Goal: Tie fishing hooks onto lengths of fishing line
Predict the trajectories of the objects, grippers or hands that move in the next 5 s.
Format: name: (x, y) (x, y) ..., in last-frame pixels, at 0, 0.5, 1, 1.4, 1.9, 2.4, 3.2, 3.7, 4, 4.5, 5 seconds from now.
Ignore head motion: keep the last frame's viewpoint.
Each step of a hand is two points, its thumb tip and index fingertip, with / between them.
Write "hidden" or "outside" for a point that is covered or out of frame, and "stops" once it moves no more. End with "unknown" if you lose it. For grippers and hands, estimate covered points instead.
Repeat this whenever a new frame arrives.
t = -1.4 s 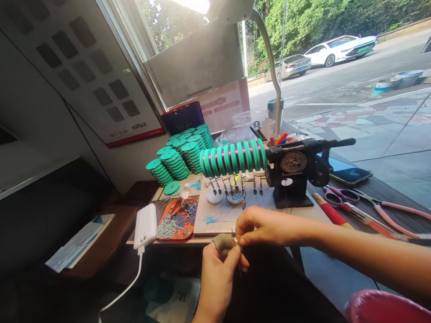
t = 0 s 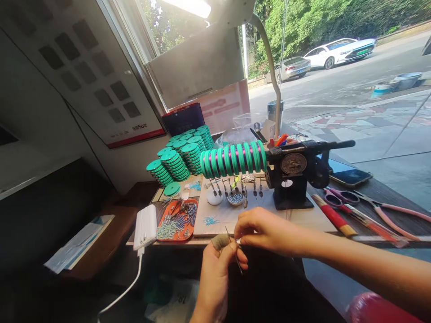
left hand: (238, 239)/(242, 253) (241, 242)/(243, 246) (239, 242)/(244, 251) (236, 253)/(245, 245) (240, 243)/(243, 239) (239, 236)/(244, 248) (235, 240)/(237, 243) (236, 240)/(237, 245) (238, 237)/(243, 247) (241, 238)/(245, 252) (242, 238)/(245, 251)
right hand: (243, 242)/(236, 245) (243, 239)/(240, 246) (242, 240)/(240, 247) (242, 243)/(243, 247) (244, 240)/(246, 245) (241, 238)/(244, 243) (239, 233)/(243, 240) (239, 236)/(240, 242) (240, 234)/(239, 241) (242, 239)/(241, 244) (241, 240)/(243, 248)

